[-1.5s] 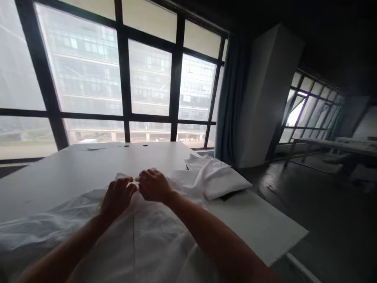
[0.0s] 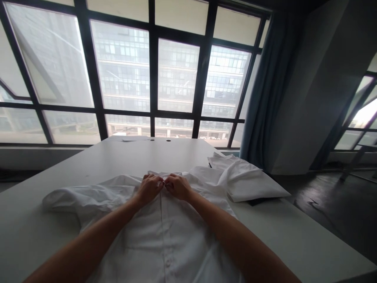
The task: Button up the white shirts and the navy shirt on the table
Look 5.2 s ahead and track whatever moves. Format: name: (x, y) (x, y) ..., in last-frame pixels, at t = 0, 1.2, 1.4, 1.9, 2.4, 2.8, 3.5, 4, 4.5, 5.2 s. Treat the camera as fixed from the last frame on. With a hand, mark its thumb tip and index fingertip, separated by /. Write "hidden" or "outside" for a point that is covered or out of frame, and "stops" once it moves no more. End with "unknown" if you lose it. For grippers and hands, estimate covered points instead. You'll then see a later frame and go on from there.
left hand: (163, 183)/(164, 183) (161, 185)/(167, 185) (161, 188)/(165, 189) (165, 187)/(163, 192) (164, 189)/(160, 194) (166, 188)/(160, 191) (163, 186)/(162, 187) (163, 186)/(163, 187) (163, 188)/(163, 190) (164, 188)/(164, 192)

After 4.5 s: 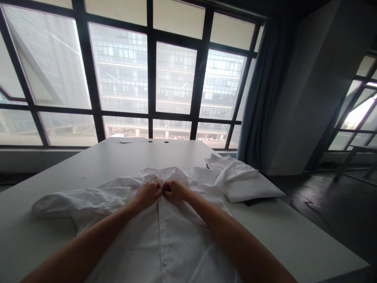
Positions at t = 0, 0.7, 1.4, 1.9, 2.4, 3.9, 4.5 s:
white button-up shirt: (161, 234) (160, 235) (162, 237) (148, 248) (87, 222) (29, 217) (29, 217)
white button-up shirt with chest pocket: (250, 186) (250, 186) (250, 186) (250, 186) (250, 186) (220, 168) (170, 196)
left hand: (160, 189)/(160, 191) (161, 189)/(162, 193) (156, 191)/(156, 193) (126, 214)/(123, 199) (96, 186)/(94, 181) (139, 181)/(135, 176) (143, 188)/(140, 181)
right hand: (165, 193)/(162, 192) (165, 191)/(164, 190) (175, 189)/(175, 191) (185, 197)/(185, 190) (176, 193)/(178, 181) (197, 159)/(199, 159) (189, 184)/(189, 183)

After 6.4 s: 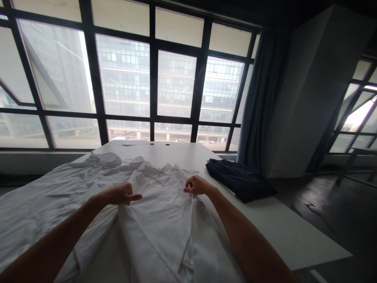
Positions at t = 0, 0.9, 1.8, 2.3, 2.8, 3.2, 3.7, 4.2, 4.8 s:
white button-up shirt with chest pocket: (164, 224) (165, 227) (167, 227) (169, 232) (161, 213) (160, 225) (163, 221) (163, 214) (165, 220)
left hand: (143, 195)/(124, 205) (144, 225)/(150, 210) (142, 195)/(135, 197) (157, 208)/(157, 201) (84, 161)/(89, 168) (148, 188)/(149, 184) (156, 175)/(148, 185) (155, 170)/(151, 175) (147, 175)/(148, 176)
right hand: (185, 191)/(187, 190) (180, 196)/(179, 196) (197, 181)/(194, 182) (186, 198)/(183, 184) (230, 155)/(237, 150) (170, 190)/(169, 178) (171, 172)/(178, 179) (173, 173)/(175, 172) (180, 172)/(179, 169)

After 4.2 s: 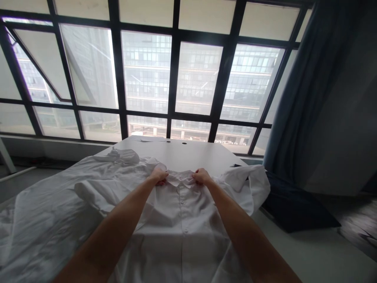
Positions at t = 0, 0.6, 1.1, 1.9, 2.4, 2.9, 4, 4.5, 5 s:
white button-up shirt with chest pocket: (181, 228) (182, 236) (183, 238) (183, 236) stops
left hand: (172, 172)/(168, 177) (164, 177)/(164, 178) (165, 177)/(164, 178) (175, 183)/(175, 169) (178, 186)/(180, 183) (181, 182)/(181, 182) stops
right hand: (192, 177)/(194, 177) (200, 178)/(198, 174) (198, 177)/(200, 177) (196, 168)/(199, 158) (186, 186)/(182, 178) (184, 180)/(183, 180) (184, 182)/(184, 182) (183, 183)/(182, 183) (187, 181)/(185, 180)

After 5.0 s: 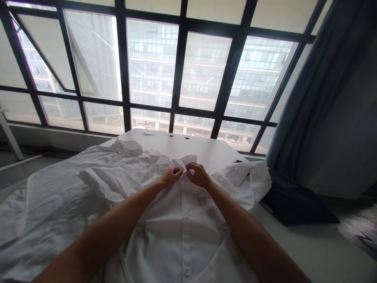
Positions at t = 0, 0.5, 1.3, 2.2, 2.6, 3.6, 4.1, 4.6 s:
white button-up shirt with chest pocket: (185, 222) (184, 221) (183, 222) (184, 224) (182, 217) (116, 200) (109, 187) (92, 185)
left hand: (184, 172)/(182, 175) (181, 185)/(181, 181) (183, 181)/(184, 184) (179, 177)/(180, 179) (157, 172)/(150, 169) (95, 93)/(80, 97) unknown
right hand: (190, 172)/(187, 172) (199, 173)/(197, 172) (186, 182)/(186, 185) (187, 183)/(187, 186) (216, 176)/(218, 171) (201, 143)/(206, 148) (157, 166)/(161, 155) unknown

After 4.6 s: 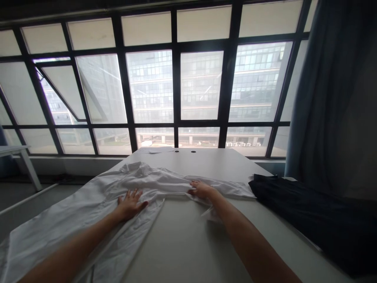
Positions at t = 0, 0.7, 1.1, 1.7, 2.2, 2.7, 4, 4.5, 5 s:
white button-up shirt with chest pocket: (97, 220) (94, 216) (91, 212) stops
navy shirt: (318, 219) (318, 219) (334, 222) (285, 196) (222, 240) (217, 244) outside outside outside
left hand: (146, 201)/(141, 192) (158, 197)/(156, 191) (161, 198)/(160, 193) (162, 193)/(160, 189) (183, 216)/(180, 208) (180, 218)/(180, 216) (191, 231)/(191, 222) (153, 201)/(155, 200) (187, 240)/(189, 225)

